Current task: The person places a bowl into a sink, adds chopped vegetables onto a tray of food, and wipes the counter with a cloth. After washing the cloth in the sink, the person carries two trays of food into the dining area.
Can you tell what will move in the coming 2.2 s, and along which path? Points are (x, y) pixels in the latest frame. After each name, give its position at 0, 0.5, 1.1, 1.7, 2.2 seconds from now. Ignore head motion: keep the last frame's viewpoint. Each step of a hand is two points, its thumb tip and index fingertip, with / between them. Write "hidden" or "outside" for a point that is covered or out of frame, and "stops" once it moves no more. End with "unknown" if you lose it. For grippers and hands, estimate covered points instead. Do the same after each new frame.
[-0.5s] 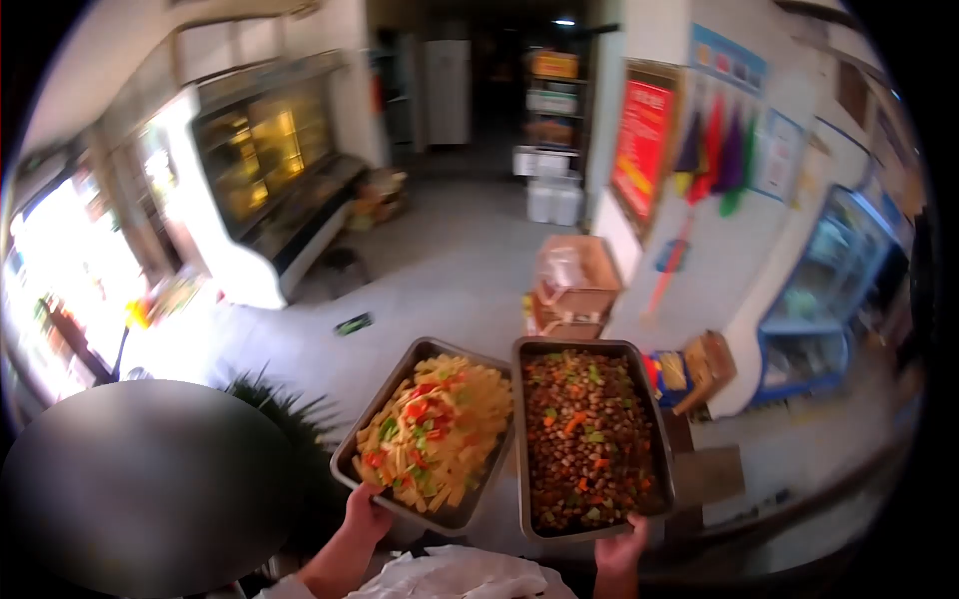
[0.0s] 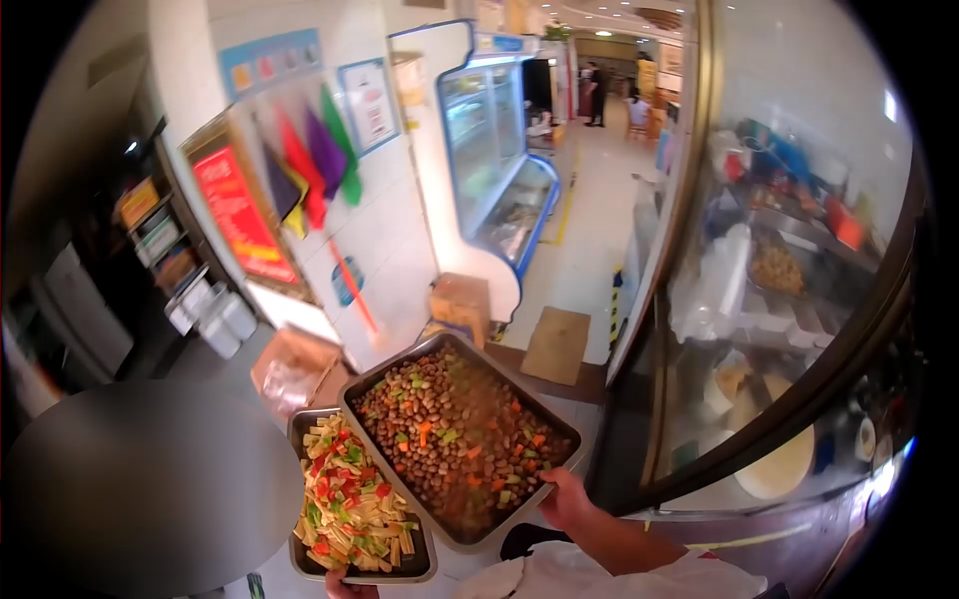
metal tray of tofu sticks with peppers: (357, 497) (377, 413) (490, 284) (473, 239) (475, 239)
metal tray of peanuts with diced vegetables: (458, 439) (498, 372) (596, 282) (570, 250) (575, 253)
left hand: (343, 563)/(333, 539) (338, 468)/(344, 456) (450, 310)/(452, 310) (434, 248)/(441, 249) (435, 253)/(436, 253)
right hand: (542, 470)/(540, 472) (558, 428)/(557, 419) (630, 318)/(625, 313) (592, 277)/(590, 278) (599, 278)/(596, 278)

